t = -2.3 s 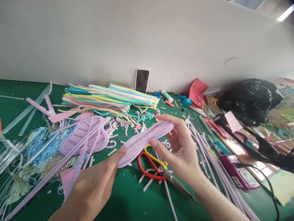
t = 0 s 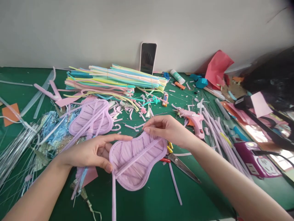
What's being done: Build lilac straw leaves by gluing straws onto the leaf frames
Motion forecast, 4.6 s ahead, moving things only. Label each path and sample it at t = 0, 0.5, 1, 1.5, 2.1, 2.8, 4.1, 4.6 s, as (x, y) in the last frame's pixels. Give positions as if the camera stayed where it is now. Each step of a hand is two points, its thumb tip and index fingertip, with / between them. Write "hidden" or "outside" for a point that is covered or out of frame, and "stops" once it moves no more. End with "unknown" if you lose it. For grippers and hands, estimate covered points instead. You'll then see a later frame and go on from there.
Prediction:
lilac straw leaf: (137, 160) (139, 166) (139, 165) (143, 162) (140, 159) (137, 155) (138, 159) (137, 160)
left hand: (116, 173)/(130, 140) (110, 173)/(129, 143) (91, 182)/(129, 137) (143, 153)/(143, 142) (140, 150)/(140, 145) (137, 147)/(138, 145) (142, 147)/(137, 147) (137, 148)/(134, 151)
right hand: (143, 131)/(143, 131) (145, 136)/(144, 143) (144, 143)/(142, 143) (147, 144)/(144, 143) (145, 143)/(141, 137) (148, 128)/(142, 137) (139, 127)/(143, 140) (139, 128)/(139, 138)

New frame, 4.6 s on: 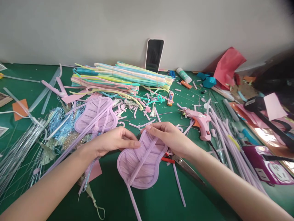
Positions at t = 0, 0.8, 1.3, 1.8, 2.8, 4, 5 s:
lilac straw leaf: (142, 158) (143, 156) (142, 146) (142, 142) stops
pink hot glue gun: (200, 119) (200, 119) (200, 119) (188, 124) (170, 130) stops
left hand: (142, 147)/(138, 149) (135, 138)/(135, 142) (141, 138)/(140, 131) (139, 133)/(136, 128) (140, 133)/(136, 128) stops
right hand: (144, 126)/(144, 137) (147, 128)/(142, 127) (172, 114)/(169, 113) unknown

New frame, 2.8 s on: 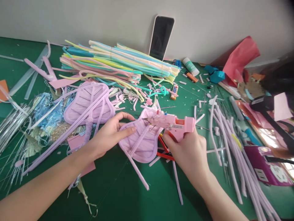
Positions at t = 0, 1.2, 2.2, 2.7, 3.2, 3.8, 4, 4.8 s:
lilac straw leaf: (142, 138) (142, 139) (142, 139) (142, 139) (142, 138) (143, 138) (145, 139) (149, 145)
pink hot glue gun: (175, 125) (174, 126) (174, 126) (175, 125) (176, 123) (196, 117) (204, 108) (197, 114)
right hand: (166, 132)/(174, 134) (168, 134)/(174, 130) (169, 135)/(176, 138) (170, 133)/(176, 133) (172, 132)/(178, 132) (179, 123)/(191, 128) (191, 108)/(201, 118) (154, 129)/(151, 123)

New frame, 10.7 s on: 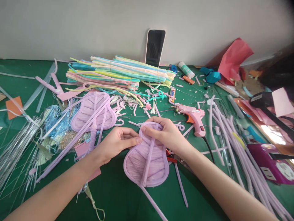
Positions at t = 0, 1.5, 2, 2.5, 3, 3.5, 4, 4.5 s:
left hand: (143, 146)/(142, 141) (144, 141)/(139, 141) stops
right hand: (141, 128)/(144, 130) (141, 128)/(143, 130) (146, 119)/(153, 131) (147, 119)/(160, 131) (155, 115)/(155, 128) (149, 123)/(149, 127) (149, 123)/(149, 126) (142, 125)/(142, 128)

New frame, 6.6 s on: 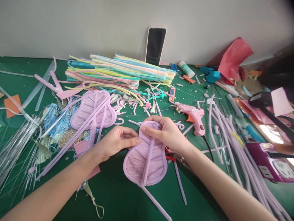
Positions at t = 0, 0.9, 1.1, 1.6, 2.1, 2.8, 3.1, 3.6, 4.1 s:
lilac straw leaf: (147, 154) (147, 155) (147, 155) (147, 151) (139, 152) (138, 160) (138, 158) (140, 158) (138, 151)
left hand: (142, 148)/(141, 142) (144, 143)/(140, 143) (143, 145)/(140, 143) (142, 139)/(145, 140) (133, 146)/(156, 135) (142, 164)/(157, 145) (139, 162)/(159, 148) (137, 166)/(159, 148) (122, 153)/(150, 148)
right hand: (140, 131)/(143, 130) (140, 132)/(143, 129) (140, 132)/(143, 129) (144, 127)/(147, 124) (154, 117)/(149, 119) (142, 133)/(143, 121) (142, 133)/(143, 121) (163, 107)/(157, 116) (173, 106)/(159, 107)

